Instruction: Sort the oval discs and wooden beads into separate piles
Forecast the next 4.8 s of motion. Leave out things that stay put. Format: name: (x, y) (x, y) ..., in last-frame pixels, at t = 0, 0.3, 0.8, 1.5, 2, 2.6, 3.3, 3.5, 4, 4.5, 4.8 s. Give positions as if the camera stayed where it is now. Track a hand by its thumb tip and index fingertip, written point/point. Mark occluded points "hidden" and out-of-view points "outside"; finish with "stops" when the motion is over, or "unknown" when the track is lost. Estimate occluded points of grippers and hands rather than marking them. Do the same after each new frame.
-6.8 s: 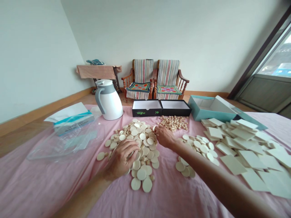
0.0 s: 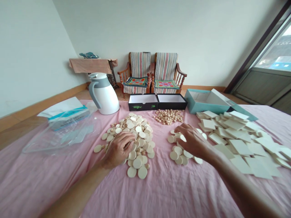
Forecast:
small wooden bead: (148, 166) (149, 166) (168, 125) hidden hidden hidden hidden hidden hidden hidden hidden
left hand: (132, 142)/(137, 139) (132, 142)/(136, 139) (131, 141)/(136, 139) (131, 141)/(135, 140) (131, 142)/(136, 140) (140, 138)/(143, 137) (147, 134)/(150, 137) (151, 130)/(153, 131) (152, 127)/(154, 127) (157, 124)/(158, 122) (149, 126)/(151, 127)
right hand: (178, 139)/(175, 137) (154, 165)/(150, 163) (171, 128)/(168, 127) (144, 137)/(141, 134) (179, 136)/(177, 137) (170, 158)/(170, 164) (180, 142)/(179, 147) (183, 137)/(184, 142) (182, 138)/(182, 143) stops

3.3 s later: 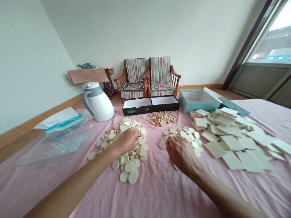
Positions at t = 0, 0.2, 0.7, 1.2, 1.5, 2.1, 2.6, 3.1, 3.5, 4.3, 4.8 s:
pale wooden disc: hidden hidden hidden hidden hidden (148, 143) (148, 143) (150, 144) (156, 141) (157, 146) (157, 146)
left hand: (139, 137)/(141, 141) (142, 133)/(144, 134) (144, 131)/(146, 130) (148, 126)/(150, 125) (141, 129)/(143, 130) (140, 130)/(143, 130) (150, 133)/(152, 132) (149, 145)/(151, 143) (158, 144)/(160, 138) (141, 135)/(142, 135) (143, 131)/(147, 130)
right hand: (169, 143)/(170, 147) (173, 137)/(174, 143) (171, 138)/(172, 144) (170, 138)/(172, 144) (170, 139)/(172, 145) (170, 139)/(171, 145) (172, 139)/(172, 143) (174, 136)/(175, 140) stops

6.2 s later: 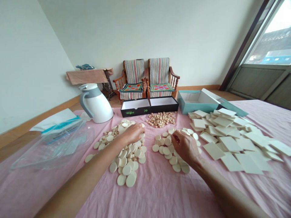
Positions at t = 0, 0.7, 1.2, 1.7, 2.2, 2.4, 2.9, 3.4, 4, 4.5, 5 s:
pale wooden disc: hidden hidden hidden hidden hidden hidden hidden hidden (145, 156) (160, 147) hidden
left hand: (139, 136)/(143, 136) (149, 130)/(152, 128) (145, 128)/(146, 129) (164, 139)/(167, 138) (148, 138)/(152, 137) (139, 143)/(143, 143) (125, 152)/(129, 152) (118, 152)/(123, 149) (119, 151)/(124, 149) stops
right hand: (173, 136)/(175, 141) (174, 135)/(176, 141) (174, 135)/(176, 141) (174, 135)/(176, 141) (161, 149)/(156, 145) (157, 152)/(152, 151) (160, 143)/(157, 144) (140, 156)/(137, 157) (158, 148)/(155, 146) (160, 148)/(157, 145) (142, 162)/(141, 160)

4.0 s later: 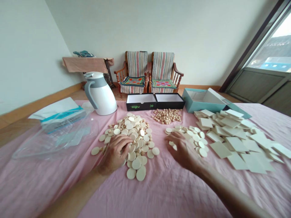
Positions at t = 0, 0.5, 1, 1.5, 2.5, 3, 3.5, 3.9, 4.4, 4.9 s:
pale wooden disc: (156, 151) (171, 143) hidden hidden hidden hidden hidden hidden hidden hidden
pale wooden disc: (151, 154) (151, 154) (150, 154) (156, 151) hidden hidden hidden hidden hidden hidden
right hand: (170, 144)/(166, 142) (171, 144)/(168, 141) (153, 157)/(151, 155) (160, 153)/(156, 149) (157, 148)/(155, 146) (180, 137)/(178, 134) (152, 136)/(150, 136) (164, 123)/(163, 123) (151, 140)/(150, 138) (169, 117)/(167, 116)

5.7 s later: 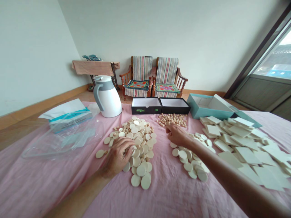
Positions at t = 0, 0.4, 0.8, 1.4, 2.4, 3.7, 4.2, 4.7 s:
right hand: (172, 135)/(167, 134) (171, 118)/(168, 118) (152, 127)/(150, 126) (162, 122)/(158, 122) (149, 124)/(146, 123) (156, 129)/(155, 128) (153, 130)/(151, 128) (164, 121)/(161, 119)

